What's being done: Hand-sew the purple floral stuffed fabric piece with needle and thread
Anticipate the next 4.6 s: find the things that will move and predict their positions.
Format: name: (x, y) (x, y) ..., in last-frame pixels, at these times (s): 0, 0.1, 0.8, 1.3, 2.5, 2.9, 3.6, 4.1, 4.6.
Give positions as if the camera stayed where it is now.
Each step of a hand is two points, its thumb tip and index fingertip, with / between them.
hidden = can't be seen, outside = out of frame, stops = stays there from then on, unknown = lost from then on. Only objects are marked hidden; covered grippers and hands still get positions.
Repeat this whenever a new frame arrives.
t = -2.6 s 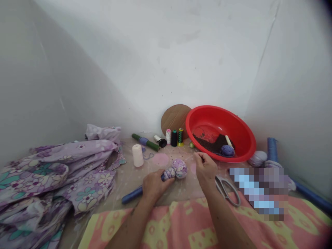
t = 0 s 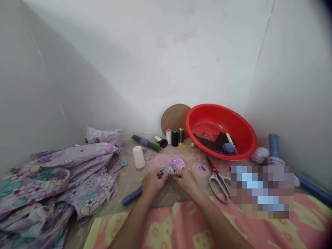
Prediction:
right hand: (175, 177)/(170, 175) (175, 177)/(170, 175) (174, 177)/(172, 179) (174, 177)/(172, 178) (175, 177)/(175, 180) (177, 179)/(177, 183) (175, 174)/(174, 176) (174, 175)/(175, 178) (172, 174)/(171, 175)

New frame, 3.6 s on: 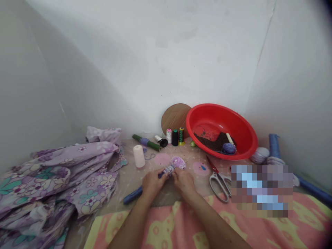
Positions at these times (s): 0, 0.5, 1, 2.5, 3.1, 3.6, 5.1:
sewing needle with white thread: (173, 173) (173, 174) (169, 173) (166, 183) (164, 181) (162, 178) (200, 143)
left hand: (167, 174)/(165, 169) (167, 173)/(165, 169) (165, 171)/(165, 169) (170, 176)/(164, 169) (170, 175)/(164, 172) (169, 177)/(164, 174) (173, 178)/(167, 174)
right hand: (175, 173)/(174, 175) (175, 174)/(175, 177) (172, 173)/(171, 174) (169, 189)/(168, 187) outside (166, 178)/(166, 184) (200, 146)/(200, 143)

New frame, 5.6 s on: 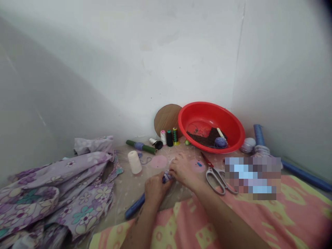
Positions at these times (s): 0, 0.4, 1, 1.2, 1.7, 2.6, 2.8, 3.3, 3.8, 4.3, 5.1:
sewing needle with white thread: (170, 171) (190, 147) (171, 171) (176, 160) (185, 150) (179, 157) (173, 164) (172, 171) (170, 173) stops
left hand: (171, 178)/(166, 177) (171, 179)/(165, 177) (171, 178)/(166, 177) (171, 178)/(166, 176) (172, 179)/(166, 176) (166, 178)/(162, 172) (165, 173)/(162, 172) (168, 176)/(161, 173) stops
right hand: (170, 171)/(171, 173) (192, 148)/(193, 151) (170, 171)/(172, 173) (176, 160)/(177, 162) (188, 150)/(188, 154) (181, 158)/(177, 158) (174, 165)/(172, 169) (174, 173)/(172, 176) (173, 175)/(171, 177) (172, 176)/(169, 176) (173, 176)/(169, 174)

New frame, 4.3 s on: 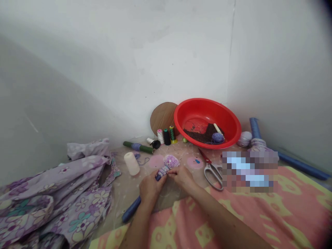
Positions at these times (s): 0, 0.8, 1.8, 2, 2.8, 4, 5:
sewing needle with white thread: (167, 172) (167, 172) (167, 173) (167, 173) (170, 170) (155, 180) (163, 169)
right hand: (170, 175)/(167, 175) (171, 175)/(167, 173) (169, 174)/(168, 175) (169, 175)/(168, 174) (174, 172)/(170, 172) (158, 185)/(153, 183) (163, 169)/(163, 168)

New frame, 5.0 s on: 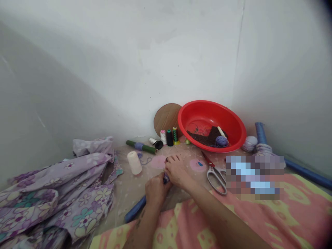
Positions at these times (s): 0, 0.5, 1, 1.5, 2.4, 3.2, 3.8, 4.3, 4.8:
sewing needle with white thread: (165, 169) (174, 153) (190, 143) (171, 168) (173, 168) (185, 153) (188, 150) (200, 146) (175, 167)
right hand: (166, 169)/(166, 169) (175, 151)/(173, 155) (193, 145)/(192, 145) (173, 167)/(174, 170) (174, 167)/(174, 170) (187, 153)/(186, 157) (191, 151)/(190, 154) (202, 146)/(201, 148) (178, 169)/(174, 170)

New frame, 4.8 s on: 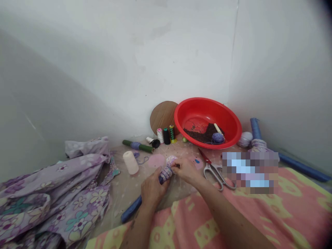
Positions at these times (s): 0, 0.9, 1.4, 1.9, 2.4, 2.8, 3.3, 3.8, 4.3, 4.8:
sewing needle with white thread: (172, 166) (167, 180) (160, 187) (174, 189) (174, 174) (169, 174) stops
right hand: (174, 168)/(171, 168) (172, 191)/(169, 192) (166, 205)/(165, 208) (179, 203)/(178, 203) (176, 178)/(176, 179) (172, 177)/(170, 180) (171, 177)/(167, 178) (171, 178)/(166, 175) (170, 178)/(166, 180) (169, 177)/(169, 182)

